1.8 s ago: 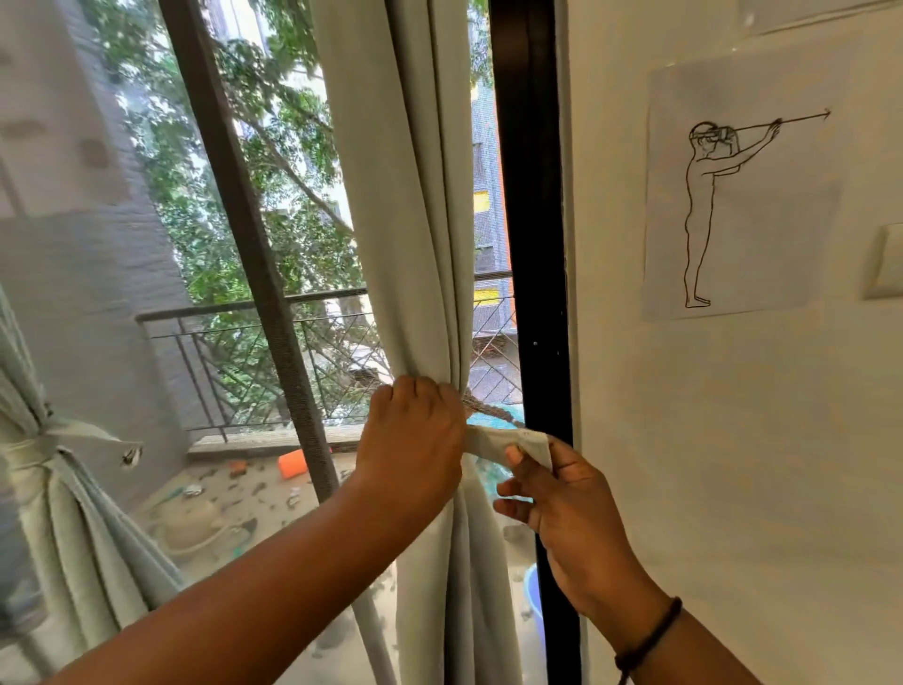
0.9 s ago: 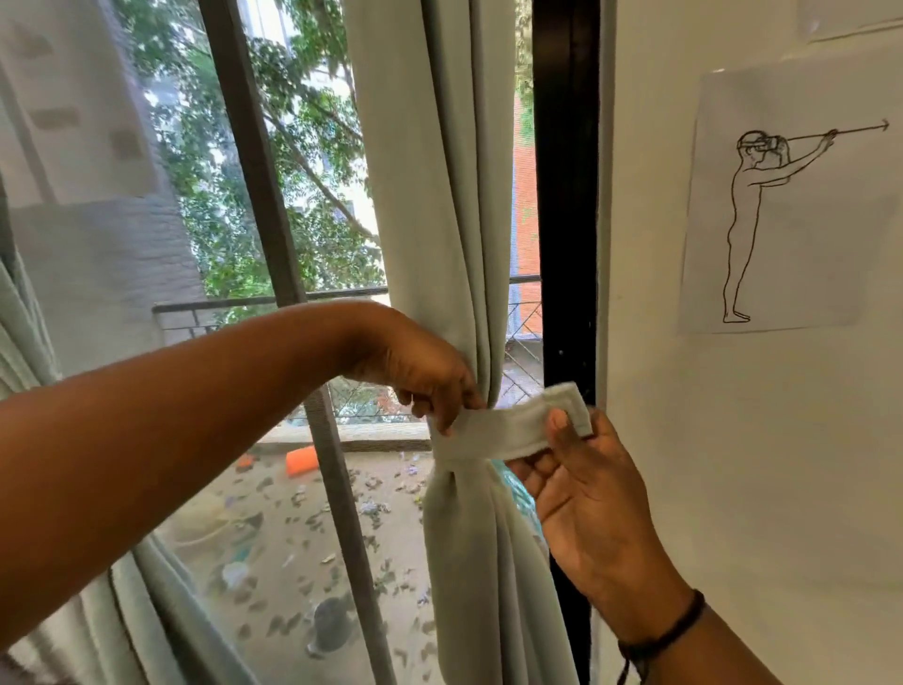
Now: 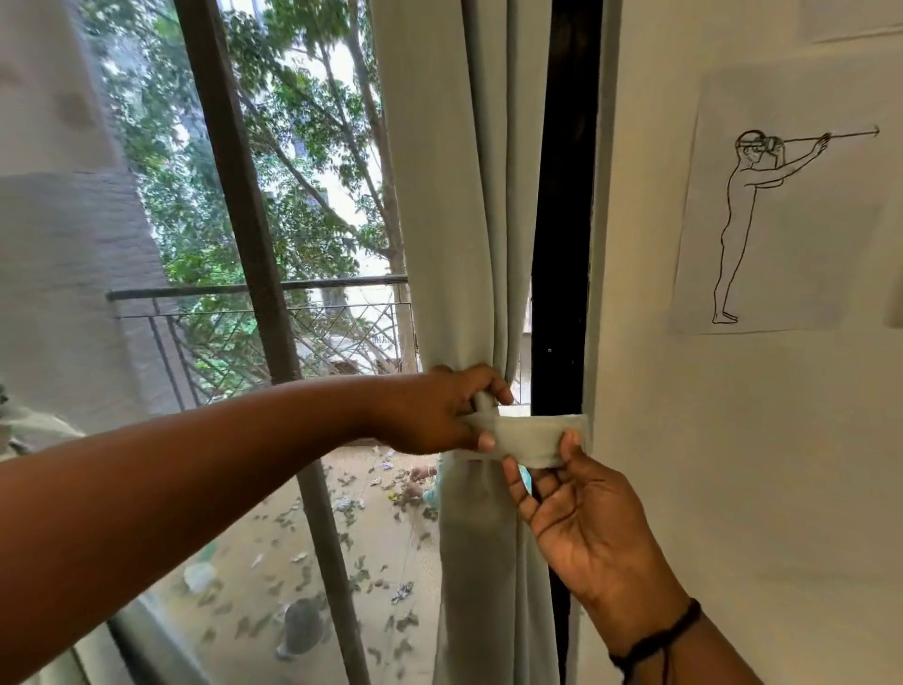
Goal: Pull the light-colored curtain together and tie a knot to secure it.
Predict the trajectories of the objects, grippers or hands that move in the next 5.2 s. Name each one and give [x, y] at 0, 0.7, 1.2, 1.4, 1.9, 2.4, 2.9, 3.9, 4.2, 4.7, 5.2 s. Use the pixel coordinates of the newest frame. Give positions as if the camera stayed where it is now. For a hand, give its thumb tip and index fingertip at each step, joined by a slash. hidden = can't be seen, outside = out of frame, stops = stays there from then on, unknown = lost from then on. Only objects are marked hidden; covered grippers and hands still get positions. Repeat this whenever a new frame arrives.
light grey-green curtain: [477, 332] [488, 348] [424, 330] [394, 331] [404, 332] [460, 323] [486, 311] [456, 311] [446, 315] [464, 324] [462, 308]
fabric curtain tie-back band: [519, 438] [540, 457] [469, 485] [432, 474] [435, 420] [466, 423] [506, 400] [471, 401] [466, 406] [471, 410] [461, 384]
left hand: [494, 441]/[511, 398] [514, 488]/[516, 409] [428, 482]/[423, 413] [401, 450]/[401, 389] [394, 459]/[399, 412] [435, 421]/[472, 403] [497, 422]/[521, 396] [465, 409]/[467, 388] [430, 364]/[436, 393] [433, 389]/[445, 387] [447, 379]/[435, 343]
right hand: [557, 426]/[535, 422] [608, 454]/[568, 431] [487, 466]/[470, 454] [446, 451]/[432, 445] [440, 400]/[433, 397] [459, 425]/[457, 421] [497, 414]/[495, 402] [454, 415]/[474, 387] [429, 443]/[434, 414] [442, 450]/[449, 415] [438, 386]/[435, 362]

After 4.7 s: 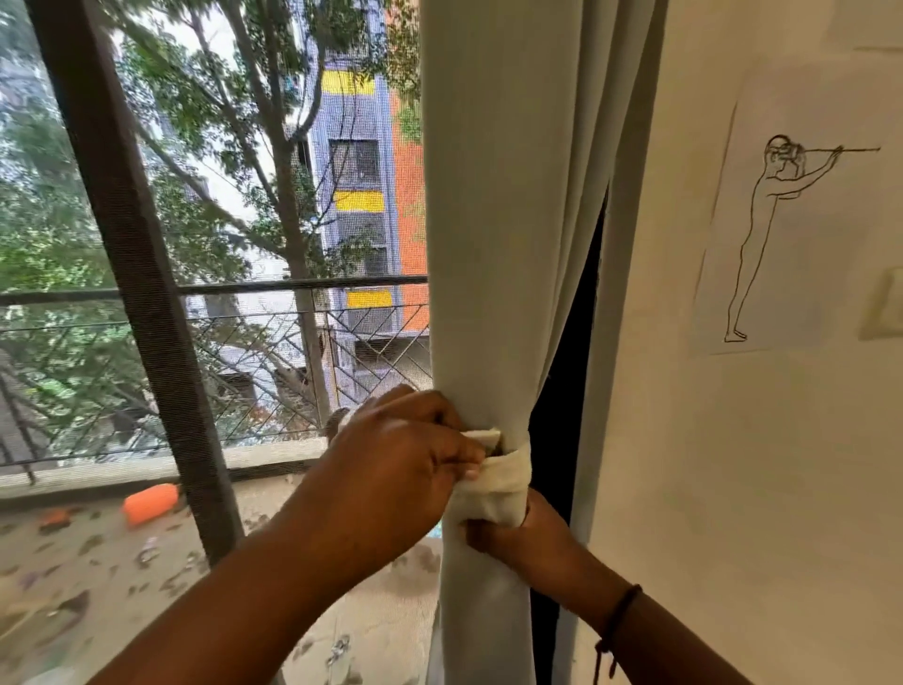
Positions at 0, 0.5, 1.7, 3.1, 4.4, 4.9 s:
light grey-green curtain: [487, 360] [510, 344] [544, 370] [503, 378] [437, 577] [498, 632]
fabric curtain tie-back band: [497, 473] [500, 447] [621, 509] [516, 473] [474, 473] [474, 473]
left hand: [469, 462]/[492, 459] [492, 448]/[475, 398] [569, 498]/[554, 456] [522, 463]/[516, 438] [402, 616]/[415, 602] outside
right hand: [461, 533]/[460, 479] [487, 462]/[469, 422] [729, 527]/[728, 527] [537, 484]/[593, 523] [442, 661]/[447, 605] outside

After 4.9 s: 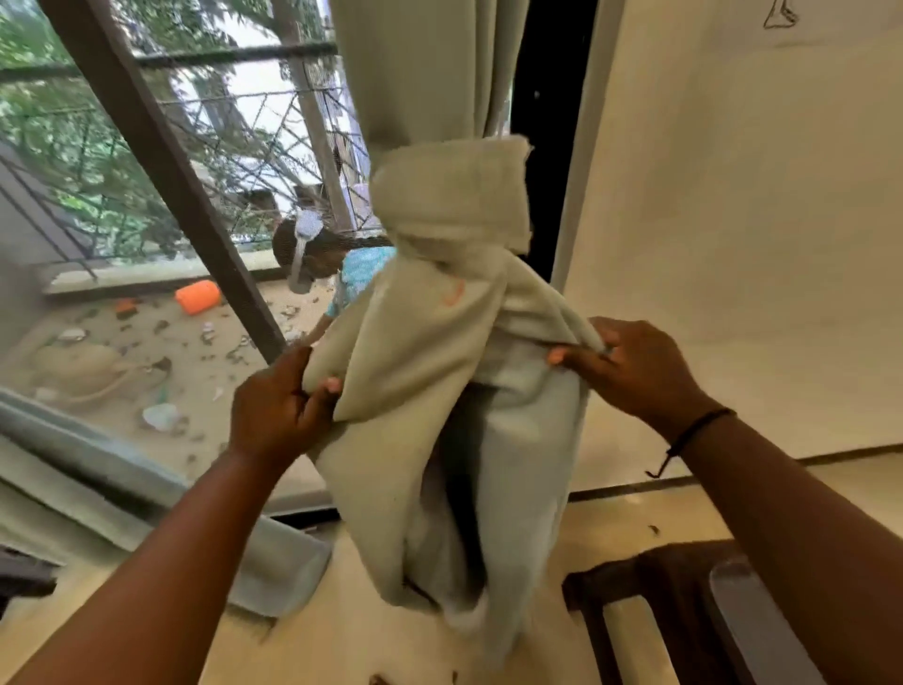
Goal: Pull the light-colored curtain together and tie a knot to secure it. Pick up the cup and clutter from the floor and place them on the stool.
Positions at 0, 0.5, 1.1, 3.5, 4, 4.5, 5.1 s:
light grey-green curtain: [444, 311] [463, 299] [424, 294] [496, 491] [500, 497] [541, 504] [496, 493]
left hand: [334, 369]/[320, 371] [376, 407]/[365, 392] [300, 361]/[316, 355] [276, 530]/[271, 529] [318, 529]/[316, 528] [375, 569]/[370, 562] [402, 560]/[416, 537]
right hand: [553, 350]/[576, 360] [502, 387]/[505, 373] [549, 382]/[549, 370] [413, 532]/[423, 525] [410, 511]/[422, 508] [482, 564]/[498, 551] [459, 512]/[453, 508]

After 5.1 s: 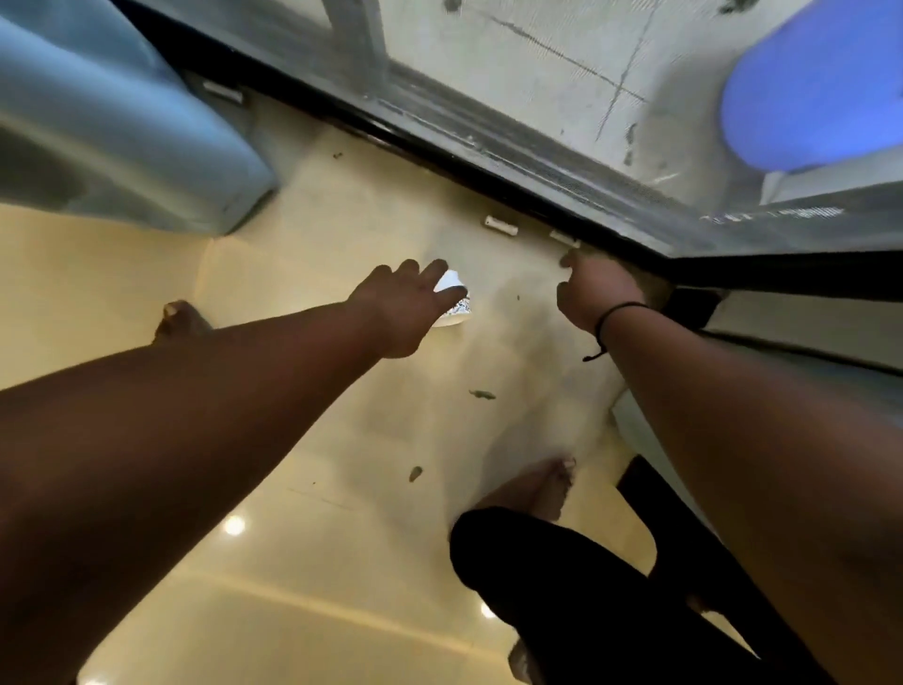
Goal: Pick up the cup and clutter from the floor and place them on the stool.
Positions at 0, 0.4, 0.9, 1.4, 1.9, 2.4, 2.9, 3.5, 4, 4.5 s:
white patterned paper cup: [453, 299] [453, 299] [441, 314] [407, 363] hidden hidden hidden hidden hidden outside
small white paper roll: [564, 239] [557, 238] [554, 266] [466, 373] outside hidden hidden hidden hidden outside
left hand: [409, 316]/[460, 281] [424, 311]/[467, 288] [416, 322]/[430, 286] [403, 398]/[383, 351] unknown
right hand: [577, 287]/[564, 261] [577, 248]/[568, 230] [565, 266]/[575, 259] [477, 371]/[484, 370] outside unknown

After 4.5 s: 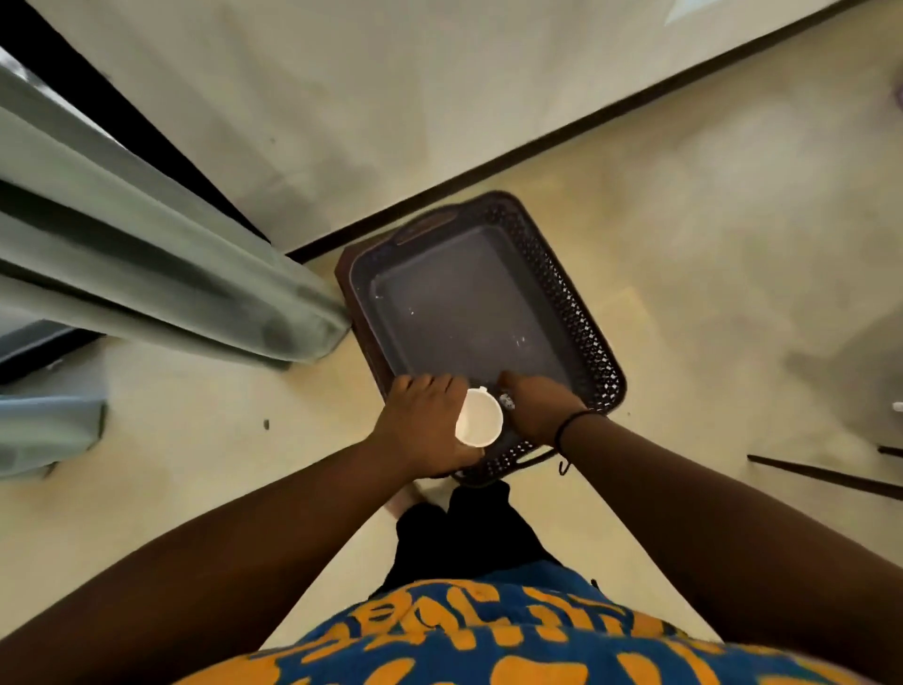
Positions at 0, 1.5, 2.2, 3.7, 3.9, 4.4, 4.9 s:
left hand: [483, 446]/[463, 390] [168, 668]/[121, 627] outside outside outside [39, 382]/[33, 374] [58, 373]/[47, 358]
right hand: [500, 404]/[501, 389] [266, 476]/[271, 448] outside [67, 340]/[83, 333] [92, 327]/[106, 323] [161, 324]/[170, 317] [178, 303]/[182, 296]

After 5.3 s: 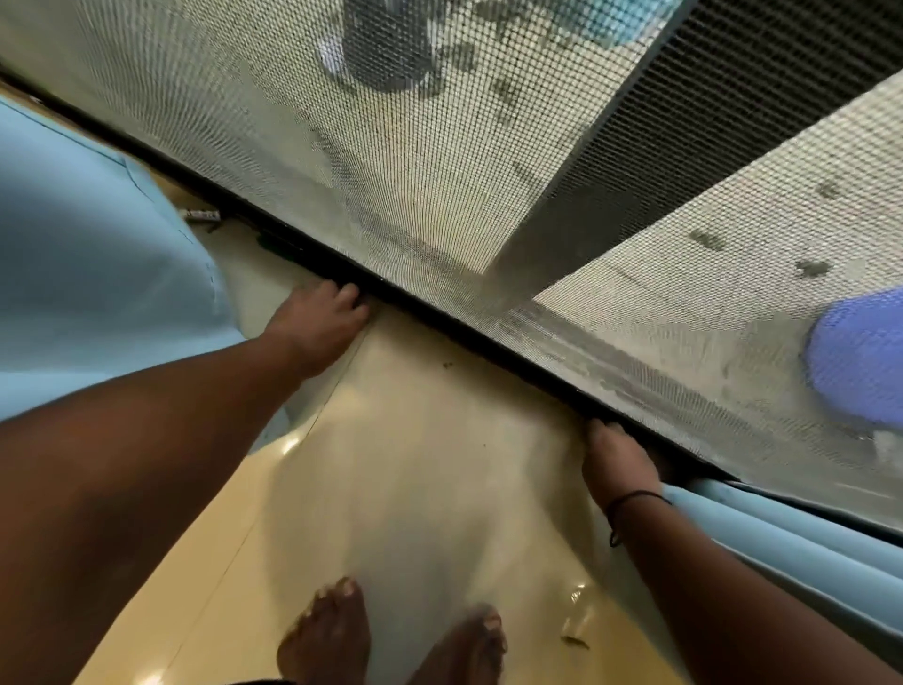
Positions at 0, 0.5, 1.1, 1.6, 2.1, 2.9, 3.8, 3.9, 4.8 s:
small white paper roll: [577, 478] [539, 524] hidden hidden hidden hidden hidden hidden hidden
small white paper roll: [380, 422] [395, 471] hidden hidden hidden hidden hidden hidden hidden
left hand: [344, 322]/[357, 307] [398, 454]/[386, 430] unknown
right hand: [604, 447]/[596, 437] [545, 537]/[531, 514] unknown

